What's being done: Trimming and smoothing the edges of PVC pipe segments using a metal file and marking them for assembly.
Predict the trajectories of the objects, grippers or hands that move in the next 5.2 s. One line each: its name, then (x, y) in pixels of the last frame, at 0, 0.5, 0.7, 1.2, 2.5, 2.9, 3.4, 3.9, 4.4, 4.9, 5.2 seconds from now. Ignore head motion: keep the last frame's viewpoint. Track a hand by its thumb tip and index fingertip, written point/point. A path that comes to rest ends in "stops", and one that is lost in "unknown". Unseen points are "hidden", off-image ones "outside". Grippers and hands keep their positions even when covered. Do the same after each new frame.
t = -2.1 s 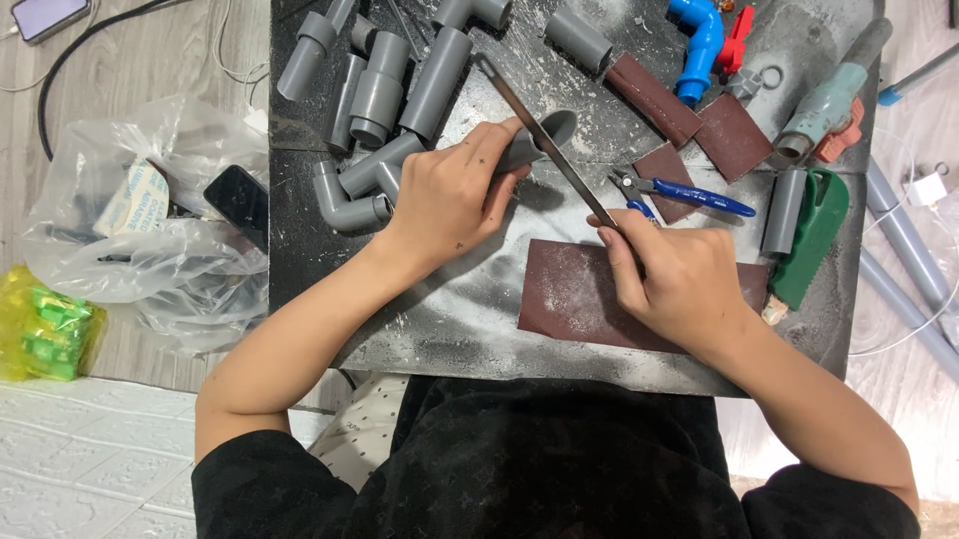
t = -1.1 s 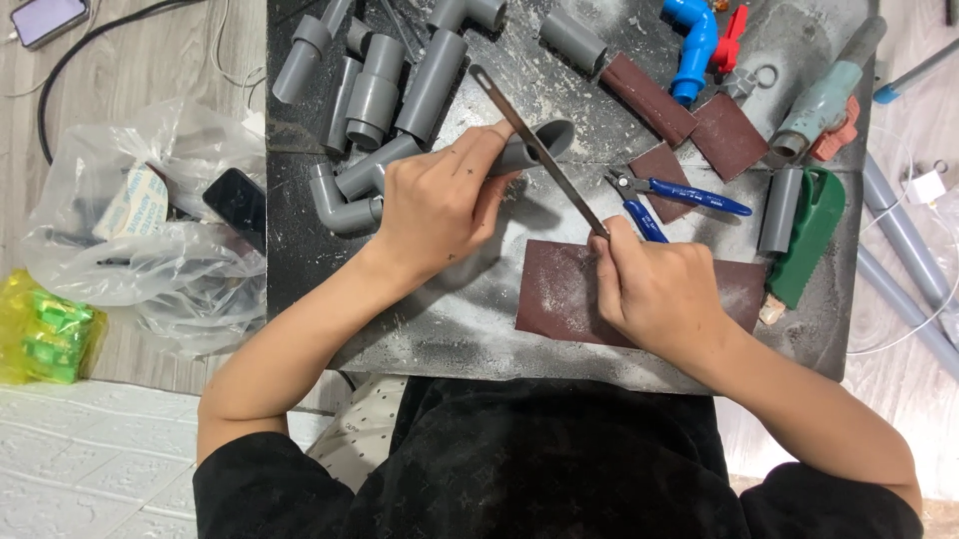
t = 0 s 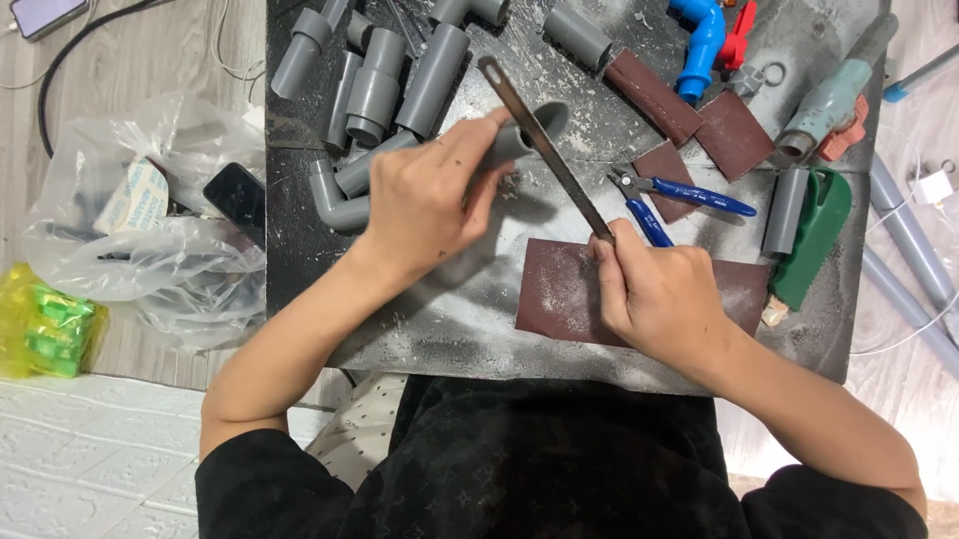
gray PVC pipe with angled cut end: (506, 144) (528, 172) (523, 167) (495, 133) (519, 156) (523, 169) (498, 144) (446, 95) (486, 132) (487, 142) (493, 144)
long flat metal file: (571, 183) (574, 184) (573, 184) (571, 190) (566, 183) (569, 186) (568, 189) (626, 167) (594, 193) (582, 205) (570, 216)
left hand: (504, 165)/(501, 128) (524, 190)/(526, 157) (515, 181)/(517, 149) (489, 144)/(495, 106) (509, 176)/(513, 134) (517, 192)/(522, 157) (500, 175)/(500, 134) (454, 119)/(448, 72) (495, 151)/(493, 93) (500, 160)/(497, 99) (506, 160)/(500, 104)
right hand: (606, 252)/(609, 266) (605, 245)/(609, 262) (608, 249)/(609, 267) (602, 252)/(610, 262) (598, 251)/(603, 255) (603, 247)/(604, 252) (599, 251)/(600, 259) (645, 240)/(631, 250) (623, 254)/(612, 262) (612, 262)/(599, 266) (601, 266)/(589, 270)

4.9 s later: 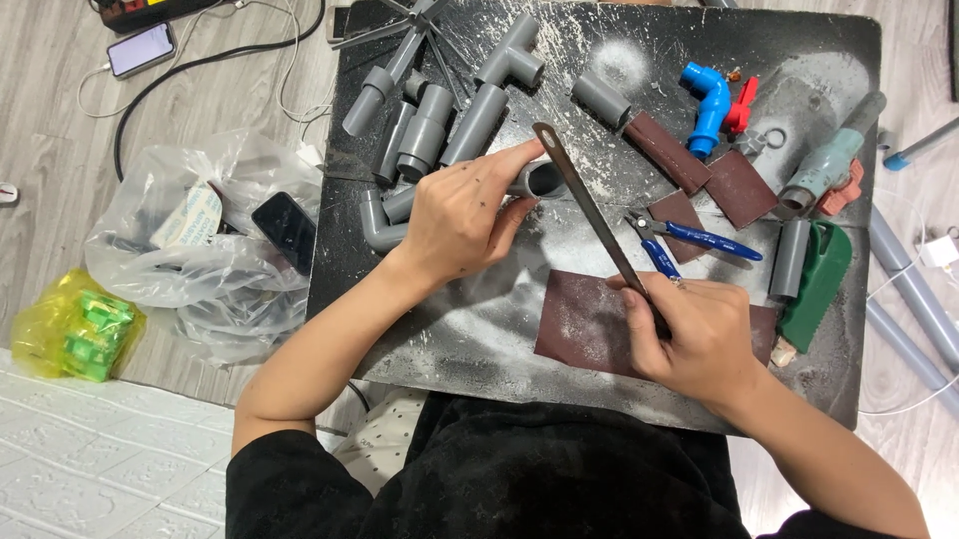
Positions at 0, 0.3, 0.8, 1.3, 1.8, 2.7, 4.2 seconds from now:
gray PVC pipe with angled cut end: (527, 181) (532, 184) (532, 179) (537, 178) (538, 193) stops
left hand: (537, 197)/(538, 147) (542, 197)/(541, 151) (536, 191)/(538, 145) (538, 204)/(548, 144) (542, 226)/(540, 168) (546, 217)/(539, 173) (538, 219)/(538, 171)
right hand: (632, 290)/(620, 295) (621, 294)/(610, 298) (626, 292)/(619, 298) (625, 284)/(620, 306) (623, 282)/(618, 319) (615, 274)/(604, 310) (611, 278)/(600, 312)

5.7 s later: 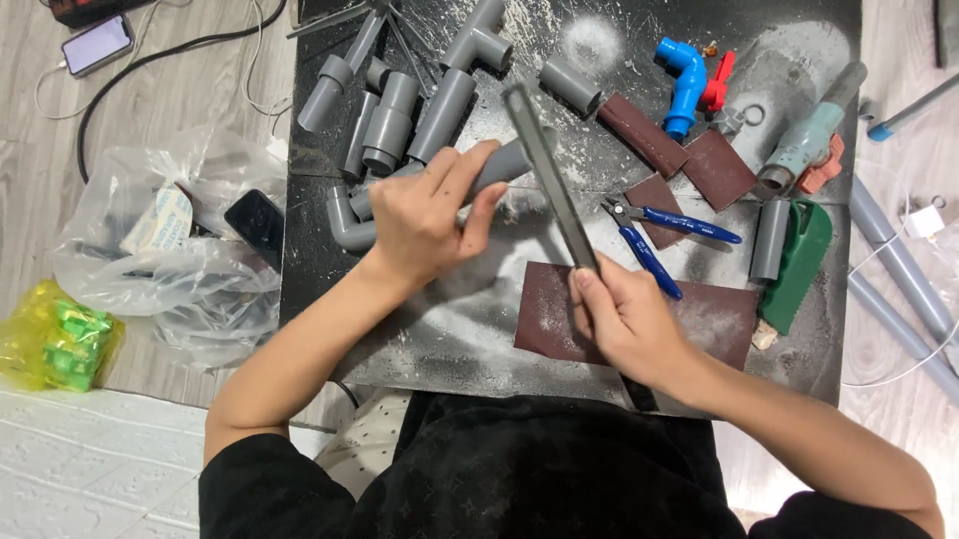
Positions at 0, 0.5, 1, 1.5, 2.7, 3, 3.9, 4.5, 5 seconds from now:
gray PVC pipe with angled cut end: (501, 165) (538, 212) (526, 207) (503, 188) (491, 166) (507, 185) (506, 175) (528, 213) (494, 168)
long flat metal file: (578, 244) (587, 225) (582, 233) (577, 242) (575, 244) (578, 237) (576, 239) (578, 226) (576, 244)
left hand: (505, 188)/(495, 141) (545, 233)/(542, 188) (528, 229)/(529, 182) (502, 213)/(500, 167) (491, 194)/(489, 146) (505, 208)/(508, 165) (503, 200)/(502, 159) (530, 233)/(532, 192) (497, 194)/(492, 149)
right hand: (580, 272)/(574, 316) (594, 255)/(578, 295) (589, 265)/(579, 304) (578, 280)/(570, 318) (579, 278)/(577, 322) (580, 271)/(572, 315) (580, 270)/(572, 319) (582, 258)/(578, 309) (582, 270)/(580, 322)

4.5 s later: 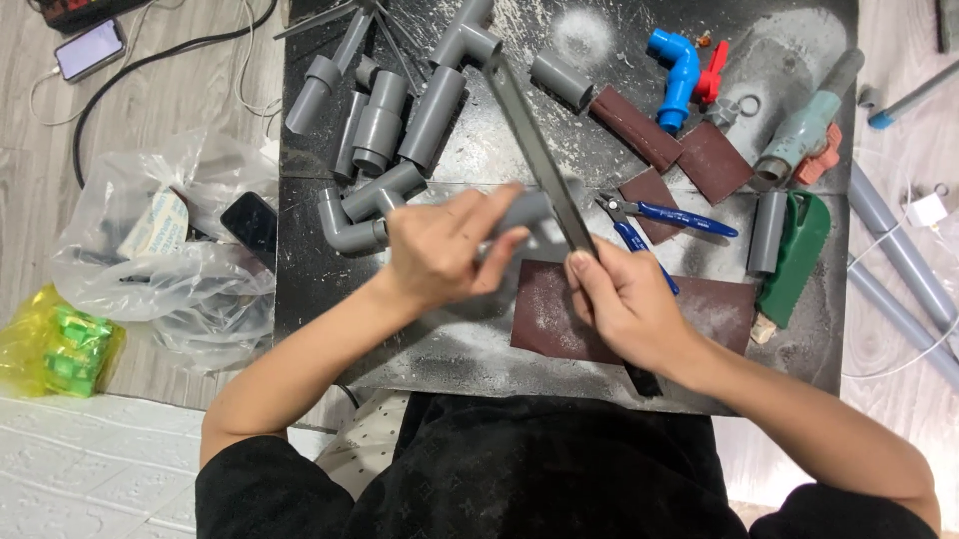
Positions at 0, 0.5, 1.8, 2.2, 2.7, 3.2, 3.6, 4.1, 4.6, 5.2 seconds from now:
gray PVC pipe with angled cut end: (518, 211) (483, 167) (488, 171) (499, 202) (496, 204) (495, 204) (497, 205) (504, 206) (505, 205) (494, 197)
long flat metal file: (571, 223) (569, 242) (633, 194) (721, 157) (700, 155) (689, 154) (674, 157) (572, 235) stops
left hand: (521, 232)/(523, 190) (486, 193)/(480, 147) (488, 200)/(487, 146) (499, 219)/(511, 182) (504, 222)/(512, 185) (503, 220)/(511, 183) (505, 225)/(515, 184) (509, 227)/(511, 183) (511, 227)/(513, 182) (505, 216)/(500, 175)
right hand: (575, 256)/(572, 308) (575, 269)/(574, 321) (631, 249)/(618, 294) (695, 214)/(679, 245) (682, 212)/(664, 239) (670, 214)/(654, 241) (665, 217)/(649, 244) (593, 271)/(600, 299) (591, 267)/(605, 301) (588, 269)/(597, 301)

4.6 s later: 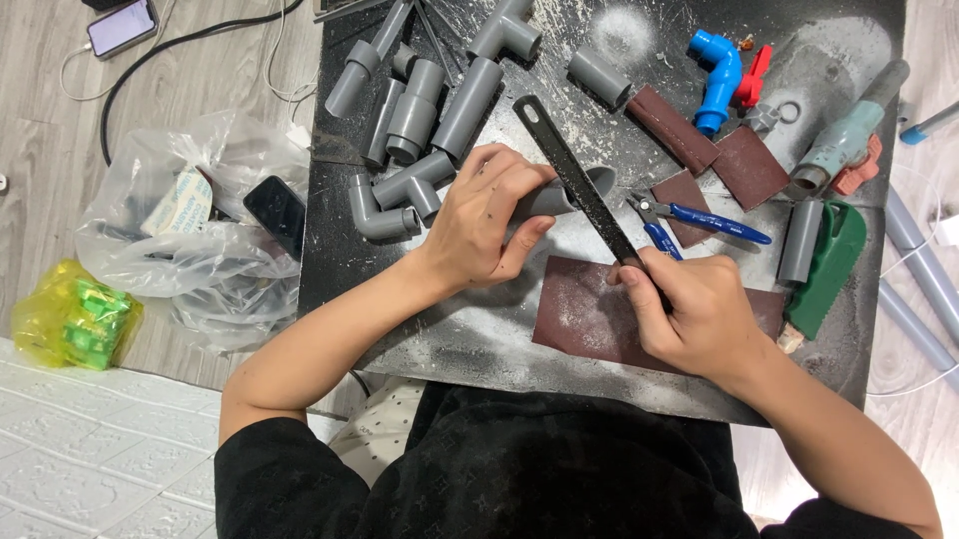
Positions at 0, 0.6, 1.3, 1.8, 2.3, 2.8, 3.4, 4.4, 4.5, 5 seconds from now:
gray PVC pipe with angled cut end: (545, 198) (537, 189) (542, 188) (557, 204) (565, 209) (564, 207) (516, 154) (543, 184) (560, 203) (545, 177)
left hand: (551, 220)/(555, 175) (547, 209)/(544, 167) (545, 209)/(537, 178) (562, 220)/(559, 184) (572, 227)/(564, 195) (570, 224)/(561, 194) (527, 174)/(519, 144) (552, 202)/(546, 179) (571, 223)/(561, 195) (552, 186)/(543, 170)
right hand: (629, 265)/(640, 300) (623, 267)/(629, 300) (615, 253)/(613, 299) (619, 245)/(618, 299) (618, 243)/(618, 297) (615, 239)/(616, 296) (610, 259)/(610, 311) (609, 252)/(610, 304) (615, 242)/(611, 297) (607, 248)/(605, 303)

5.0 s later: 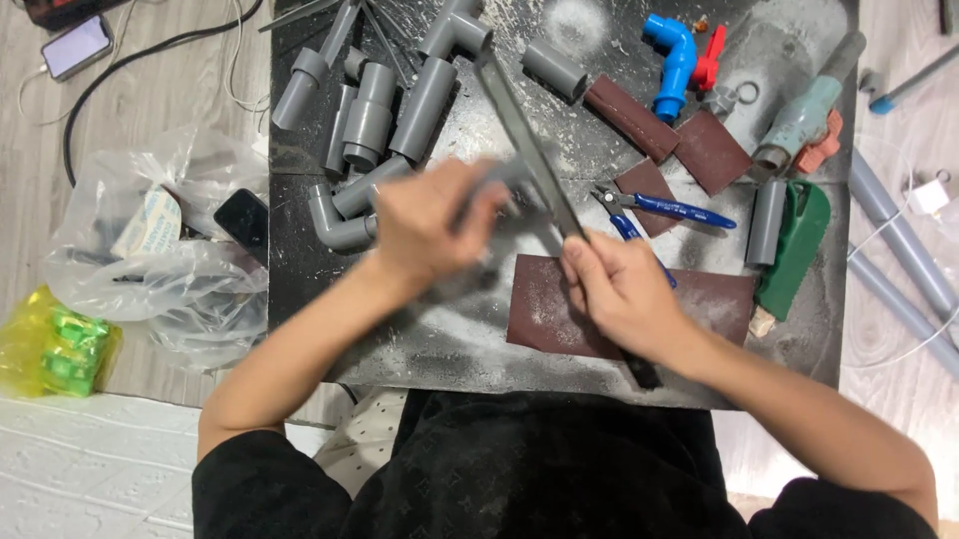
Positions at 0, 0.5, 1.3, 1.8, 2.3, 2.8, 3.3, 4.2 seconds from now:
gray PVC pipe with angled cut end: (498, 178) (505, 185) (492, 173) (509, 203) (509, 215) (509, 192) (512, 189) (501, 181)
long flat metal file: (563, 216) (566, 219) (564, 224) (561, 215) (564, 224) (709, 156) (696, 151) (682, 148)
left hand: (504, 187)/(496, 171) (514, 203)/(499, 178) (499, 188)/(493, 167) (517, 217)/(508, 187) (516, 230)/(507, 191) (508, 195)/(499, 174) (510, 202)/(513, 161) (508, 203)/(495, 172)
right hand: (566, 246)/(568, 301) (568, 247)/(570, 304) (566, 253)/(571, 306) (568, 242)/(577, 299) (572, 249)/(585, 307) (693, 214)/(669, 262) (689, 209)/(665, 246) (678, 205)/(660, 245)

